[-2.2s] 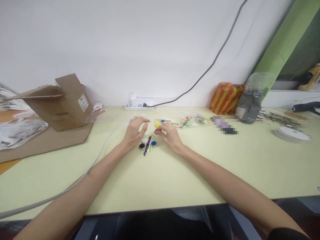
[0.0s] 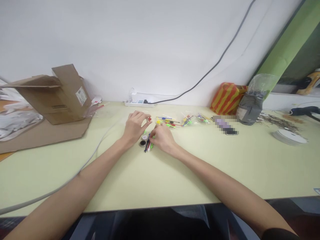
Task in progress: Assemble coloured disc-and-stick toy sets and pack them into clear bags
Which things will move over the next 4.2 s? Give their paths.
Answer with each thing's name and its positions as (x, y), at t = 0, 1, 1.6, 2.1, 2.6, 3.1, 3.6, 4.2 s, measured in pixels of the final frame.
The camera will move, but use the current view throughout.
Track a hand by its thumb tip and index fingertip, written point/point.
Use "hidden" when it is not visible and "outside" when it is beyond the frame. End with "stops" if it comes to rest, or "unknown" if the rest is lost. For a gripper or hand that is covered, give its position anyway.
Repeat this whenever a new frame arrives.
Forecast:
red disc: (150, 119) (163, 128) (163, 129) (163, 131) (160, 130) (161, 129) (172, 122) (173, 123)
red stick: (150, 145) (171, 128) (170, 130) (166, 131) (163, 130) (163, 129) (175, 122) (177, 123)
left hand: (151, 121)/(151, 119) (166, 131)/(166, 128) (167, 132)/(167, 130) (166, 133)/(169, 130) (168, 132)/(169, 132) (164, 130)/(165, 122) (153, 124)/(156, 113) (153, 124)/(157, 116)
right hand: (151, 138)/(150, 139) (169, 124)/(171, 128) (168, 126)/(169, 132) (167, 129)/(169, 138) (167, 128)/(168, 135) (166, 130)/(164, 128) (184, 124)/(183, 125) (186, 122)/(184, 123)

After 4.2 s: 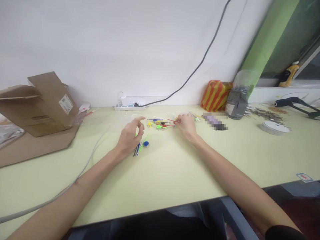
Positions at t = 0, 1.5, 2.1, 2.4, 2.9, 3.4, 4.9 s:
red disc: (165, 124) (167, 126) (170, 121) (166, 120) (153, 139) stops
red stick: (168, 124) (167, 125) (169, 121) (165, 120) (152, 138) (154, 139) (154, 139)
left hand: (142, 128)/(145, 119) (141, 128)/(145, 120) (140, 127)/(144, 119) (139, 127)/(143, 119) (138, 126)/(143, 121) (127, 128)/(128, 124) (128, 129)/(128, 128)
right hand: (176, 122)/(175, 124) (171, 126)/(168, 127) (176, 119)/(171, 119) (172, 119)/(168, 119) (160, 135)/(157, 137) (172, 124)/(169, 125) (149, 124)/(149, 124)

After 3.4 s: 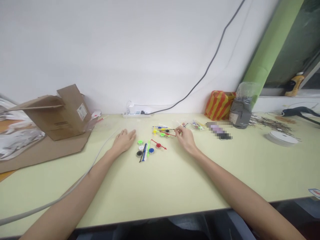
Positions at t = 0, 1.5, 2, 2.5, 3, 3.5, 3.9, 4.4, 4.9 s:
yellow disc-and-stick toy: (154, 131) hidden (151, 140) (150, 144) stops
clear plastic bag: hidden (132, 128) (132, 128) (138, 128) (148, 114) (158, 129) (161, 129) (157, 132) (158, 128)
left hand: (135, 134)/(135, 130) (135, 135)/(135, 134) (135, 135)/(135, 133) (130, 135)/(133, 131) (132, 129)/(143, 118) (153, 138)/(156, 118) (143, 136)/(154, 118) (138, 134)/(156, 118) (150, 135)/(154, 117)
right hand: (177, 132)/(175, 133) (155, 131)/(155, 131) (150, 136)/(152, 135) (153, 138)/(154, 139) (156, 115)/(156, 115) (166, 128)/(165, 129) (173, 127)/(175, 124) (164, 131)/(164, 131) (169, 129)/(168, 130)

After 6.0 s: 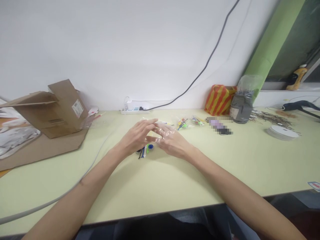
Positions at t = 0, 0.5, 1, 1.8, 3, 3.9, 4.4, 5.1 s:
clear plastic bag: (160, 133) (145, 126) (142, 126) (148, 127) (151, 129) (143, 120) (133, 115) (153, 123)
red disc-and-stick toy: (167, 131) (167, 131) (167, 129) (141, 137) (145, 137) (141, 129) (134, 126) hidden
green disc-and-stick toy: (162, 131) (162, 131) (162, 131) hidden (148, 135) (147, 123) (138, 125) (147, 133)
black disc-and-stick toy: hidden (167, 127) (167, 127) (167, 127) (167, 127) (167, 127) (167, 127) (169, 93)
left hand: (150, 136)/(158, 128) (144, 133)/(140, 111) (139, 131)/(136, 113) (147, 133)/(144, 115) (149, 135)/(151, 116) (149, 129)/(143, 113) (148, 130)/(142, 117) (154, 141)/(158, 127)
right hand: (156, 142)/(147, 139) (173, 126)/(168, 125) (176, 131)/(175, 133) (162, 127)/(156, 125) (158, 125)/(154, 126) (138, 108)/(139, 113) (171, 123)/(168, 120) (173, 86)/(172, 88)

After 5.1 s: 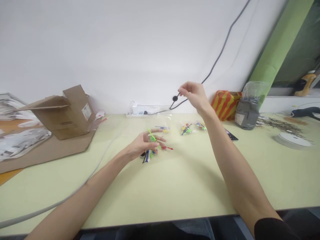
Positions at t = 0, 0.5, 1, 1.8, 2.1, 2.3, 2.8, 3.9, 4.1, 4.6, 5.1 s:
clear plastic bag: (158, 127) (156, 124) (150, 121) (156, 126) (157, 125) (157, 125) (149, 121) (154, 124) (147, 121) (154, 126) (155, 128)
red disc-and-stick toy: hidden hidden hidden hidden (161, 137) (160, 137) hidden hidden (152, 133) hidden hidden
green disc-and-stick toy: (153, 137) (152, 134) (149, 133) (152, 137) (153, 136) (153, 136) (147, 133) (151, 135) (148, 132) (150, 136) (151, 138)
black disc-and-stick toy: (175, 99) (156, 128) (150, 129) (153, 133) (155, 132) (155, 132) (148, 129) (152, 131) (147, 127) (152, 133) (152, 134)
white disc-and-stick toy: hidden hidden hidden (164, 104) (161, 131) (160, 130) (154, 129) (157, 132) (156, 133) stops
yellow disc-and-stick toy: (166, 131) (166, 131) (166, 131) (166, 131) (166, 131) (166, 131) (167, 131) (159, 123) (148, 121) (158, 132) (158, 134)
blue disc-and-stick toy: (162, 128) (162, 128) (162, 128) (162, 128) (162, 128) (162, 128) (162, 128) (162, 128) (162, 128) (172, 115) (167, 103)
left hand: (160, 145)/(163, 131) (160, 142)/(159, 126) (159, 140)/(155, 123) (161, 143)/(160, 128) (161, 144)/(161, 128) (161, 144)/(160, 127) (156, 135)/(153, 126) (160, 140)/(157, 124) (158, 139)/(154, 121) (159, 140)/(158, 128) (161, 144)/(160, 130)
right hand: (179, 92)/(178, 94) (167, 98)/(162, 93) (168, 130)/(172, 132) (165, 95)/(166, 97) (158, 104)/(159, 109) (156, 107)/(157, 112) (173, 132)/(174, 133) (170, 104)/(163, 104) (166, 125)/(166, 124) (173, 108)/(172, 110) (167, 92)/(168, 93)

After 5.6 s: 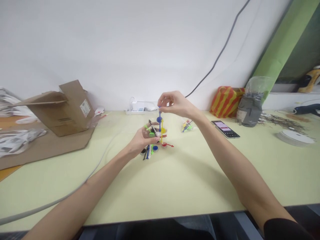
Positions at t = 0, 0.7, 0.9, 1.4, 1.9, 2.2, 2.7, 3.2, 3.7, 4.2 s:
clear plastic bag: (156, 125) (158, 127) (157, 126) (167, 128) (165, 134) (168, 143) (170, 155) (173, 153) (172, 153) (180, 125)
red disc-and-stick toy: hidden hidden hidden (170, 139) (168, 149) (170, 156) (170, 168) (173, 165) (172, 165) (182, 134)
green disc-and-stick toy: (151, 134) (151, 134) (151, 134) (166, 137) (165, 145) (166, 152) (166, 164) (169, 161) (169, 161) (178, 132)
black disc-and-stick toy: (153, 129) (153, 132) (154, 134) (166, 133) (167, 142) (168, 148) (169, 161) (171, 156) (171, 157) (179, 129)
white disc-and-stick toy: (157, 133) (158, 135) (158, 136) (170, 133) (170, 141) (172, 149) (174, 162) (176, 158) (175, 158) (183, 128)
yellow disc-and-stick toy: (163, 131) (164, 133) (162, 132) (173, 127) (172, 136) (176, 144) (177, 158) (178, 153) (178, 154) (186, 124)
blue disc-and-stick toy: (159, 120) (154, 127) (154, 126) (158, 129) (156, 134) (161, 142) (164, 155) (168, 152) (165, 152) (171, 126)
left hand: (162, 139)/(161, 124) (162, 138)/(162, 126) (158, 131)/(159, 123) (160, 135)/(166, 131) (161, 136)/(165, 136) (165, 143)/(169, 139) (163, 133)/(165, 135) (161, 134)/(163, 137) (162, 134)/(162, 139) (153, 126)/(155, 139)
right hand: (161, 109)/(160, 107) (154, 116)/(157, 121) (156, 110)/(158, 114) (161, 107)/(165, 110) (164, 108)/(166, 113) (175, 106)/(172, 107) (173, 135)/(172, 140) (181, 133)/(176, 135) (177, 131)/(179, 139) (181, 106)/(183, 113)

